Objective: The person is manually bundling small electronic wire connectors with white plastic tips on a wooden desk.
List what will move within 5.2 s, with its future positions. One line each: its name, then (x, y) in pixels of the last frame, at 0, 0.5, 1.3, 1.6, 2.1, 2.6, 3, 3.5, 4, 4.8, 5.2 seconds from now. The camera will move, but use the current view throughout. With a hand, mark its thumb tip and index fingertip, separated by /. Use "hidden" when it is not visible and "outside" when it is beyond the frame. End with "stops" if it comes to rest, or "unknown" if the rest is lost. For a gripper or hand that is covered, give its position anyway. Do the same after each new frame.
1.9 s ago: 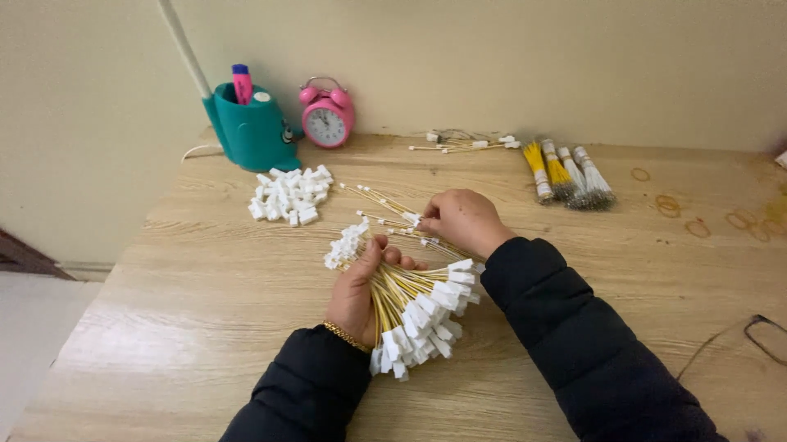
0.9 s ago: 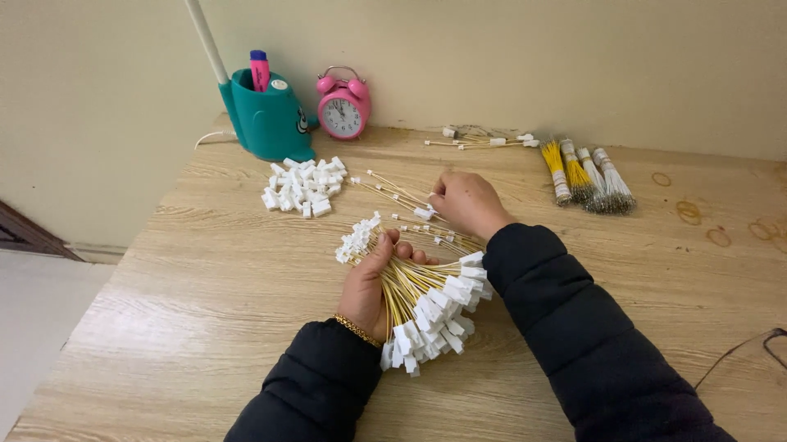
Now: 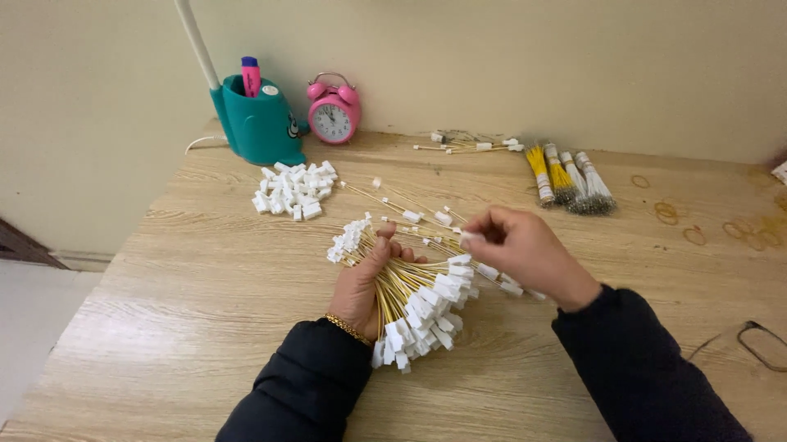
large bundle of yellow and white wires with white connectors: (398, 291) (400, 298) (393, 307) (392, 307) (391, 304) (396, 307) stops
thin wire with white connectors: (424, 211) (423, 259) hidden hidden hidden hidden hidden hidden hidden hidden hidden
thin wire with white connectors: hidden (384, 202) (378, 201) (421, 175) (411, 197) (428, 259) (427, 282) hidden hidden hidden hidden
thin wire with white connectors: hidden hidden hidden hidden hidden (429, 224) (429, 224) (422, 220) (433, 229) (445, 196) (424, 268)
left hand: (384, 240)/(394, 228) (387, 243)/(400, 234) (370, 246)/(384, 248) (371, 246)/(385, 247) (369, 244)/(384, 242) (379, 250)/(398, 258) (390, 256)/(398, 257) (387, 253)/(397, 256) (385, 254)/(397, 256) (388, 255)/(398, 250) (393, 255)/(405, 241)
right hand: (469, 247)/(464, 236) (473, 284)/(467, 279) (408, 210)/(415, 212) (445, 199)/(450, 201) (442, 216)/(446, 209) (472, 288)/(464, 278) (477, 287)/(468, 280) (459, 232)/(460, 231) (474, 237)/(478, 227) (478, 238)/(482, 225) (472, 297)/(466, 294)

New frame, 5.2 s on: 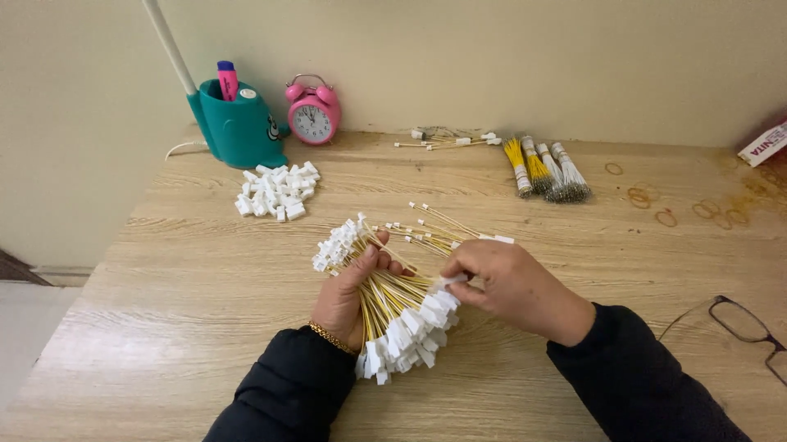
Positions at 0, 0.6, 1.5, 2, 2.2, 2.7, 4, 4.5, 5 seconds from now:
thin wire with white connectors: hidden hidden (450, 218) (438, 234) (439, 226) (425, 251) hidden hidden hidden
thin wire with white connectors: hidden hidden hidden hidden hidden hidden (460, 215) (467, 222) (420, 238)
left hand: (375, 248)/(387, 234) (366, 249)/(377, 248) (368, 249)/(378, 246) (368, 248)/(379, 246) (369, 248)/(379, 246) (384, 241)/(412, 230) (377, 240)/(391, 231) (379, 240)/(391, 232) (381, 242)/(406, 235)
right hand: (453, 285)/(447, 282) (507, 233)/(505, 228) (486, 235)/(490, 227) (479, 250)/(477, 240) (480, 241)/(479, 230) (468, 268)/(465, 261) (491, 226)/(494, 224) (507, 239)/(506, 229) (469, 259)/(461, 249)

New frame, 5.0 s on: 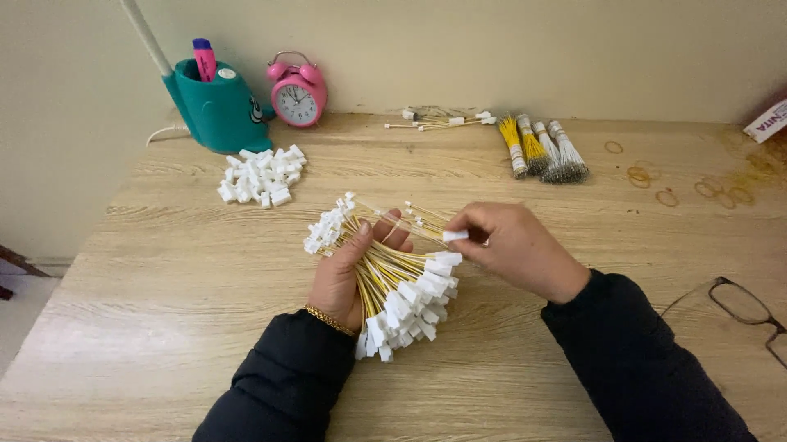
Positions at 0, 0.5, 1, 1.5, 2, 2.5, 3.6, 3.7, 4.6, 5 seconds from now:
large bundle of yellow and white wires with white connectors: (379, 275) (376, 277) (377, 280) (383, 280) (385, 282) (375, 278) (384, 283) (381, 282) (363, 279) (366, 279)
thin wire with white connectors: hidden (455, 224) (458, 225) (420, 194) (408, 239) hidden hidden hidden hidden hidden
thin wire with white connectors: hidden hidden hidden hidden hidden (466, 228) (415, 245) (417, 247) hidden hidden
left hand: (367, 227)/(393, 219) (357, 224)/(376, 235) (361, 226)/(371, 221) (374, 232)/(377, 214) (378, 235)/(392, 223) (355, 226)/(365, 219) (371, 229)/(399, 230) (367, 227)/(389, 241) (345, 225)/(360, 218) (350, 225)/(363, 219)
right hand: (458, 243)/(449, 233) (514, 238)/(513, 223) (500, 236)/(498, 225) (474, 237)/(472, 222) (456, 267)/(454, 252) (508, 266)/(514, 243) (466, 269)/(463, 253) (468, 262)/(463, 247) (475, 223)/(477, 223) (483, 224)/(484, 223)

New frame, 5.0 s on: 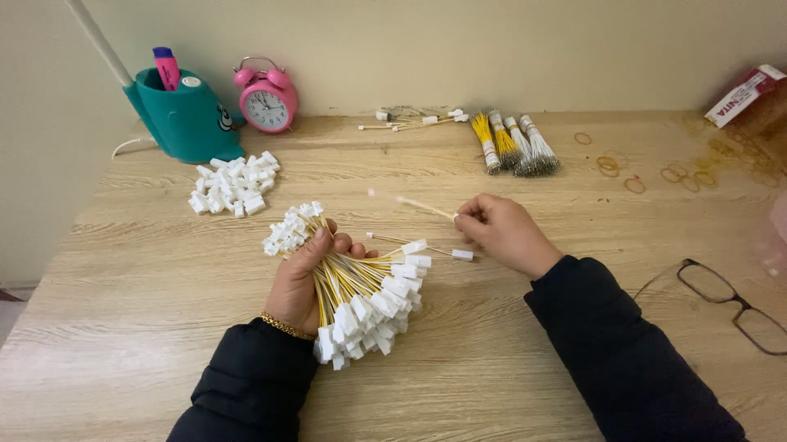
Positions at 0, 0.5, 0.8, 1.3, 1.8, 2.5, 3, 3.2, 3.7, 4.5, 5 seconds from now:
large bundle of yellow and white wires with white connectors: (343, 284) (345, 284) (346, 283) (361, 284) (360, 289) (348, 282) (359, 262) (358, 254) (359, 258) (362, 268) (361, 267)
thin wire with white connectors: (418, 206) (431, 185) (444, 208) (381, 219) (387, 243) hidden hidden hidden hidden hidden hidden
thin wire with white connectors: (437, 211) (444, 213) (445, 213) (381, 223) (387, 246) hidden hidden hidden hidden hidden hidden
thin wire with white connectors: (419, 246) (419, 246) (419, 246) (419, 246) (417, 247) (414, 249) (400, 113) (397, 122) (401, 112) (388, 215) hidden
left hand: (324, 230)/(337, 223) (327, 230)/(339, 224) (326, 230)/(338, 224) (352, 241)/(362, 217) (348, 238)/(358, 224) (327, 227)/(340, 223) (336, 212)/(343, 211) (336, 209)/(344, 209) (338, 209)/(345, 207) (358, 226)/(364, 224) (348, 220)/(365, 217)
right hand: (458, 221)/(460, 220) (475, 205)/(475, 205) (484, 223)/(485, 220) (437, 240)/(431, 228) (437, 264)/(426, 255) (448, 252)/(452, 247) (431, 116)/(426, 109) (426, 120)/(422, 114) (425, 136)/(427, 131) (416, 233)/(411, 235) (436, 224)/(417, 215)

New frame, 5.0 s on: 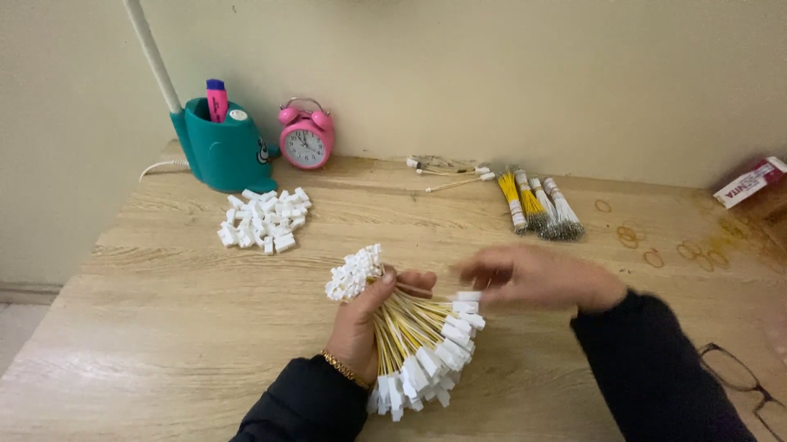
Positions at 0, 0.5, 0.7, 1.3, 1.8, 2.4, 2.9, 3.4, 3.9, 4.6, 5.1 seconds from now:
large bundle of yellow and white wires with white connectors: (402, 327) (402, 323) (400, 323) (400, 323) (401, 326) (398, 324) (413, 339) (434, 351) (444, 354) (507, 358) (439, 281)
thin wire with white connectors: (457, 183) (456, 181) (455, 179) (441, 191) (425, 204) (416, 217) (447, 307) (467, 318) hidden hidden hidden
thin wire with white connectors: (450, 173) (450, 169) (452, 175) (440, 187) (432, 197) (417, 212) (453, 311) (478, 324) hidden hidden hidden
left hand: (394, 277)/(409, 274) (393, 275)/(396, 286) (394, 276)/(393, 276) (396, 276)/(394, 276) (396, 277)/(394, 273) (390, 273)/(405, 270) (414, 289)/(438, 280) (445, 301)/(449, 293) (457, 294)/(456, 304) (539, 327)/(539, 322) (465, 245)/(459, 250)
right hand: (476, 287)/(456, 274) (497, 174)/(483, 177) (497, 177)/(480, 172) (475, 200)/(479, 204) (452, 218)/(458, 197) (452, 244)/(449, 236) (479, 323)/(467, 312) (486, 327)/(473, 317) (517, 335)/(512, 255) (571, 331)/(543, 265) (666, 227)/(659, 224)

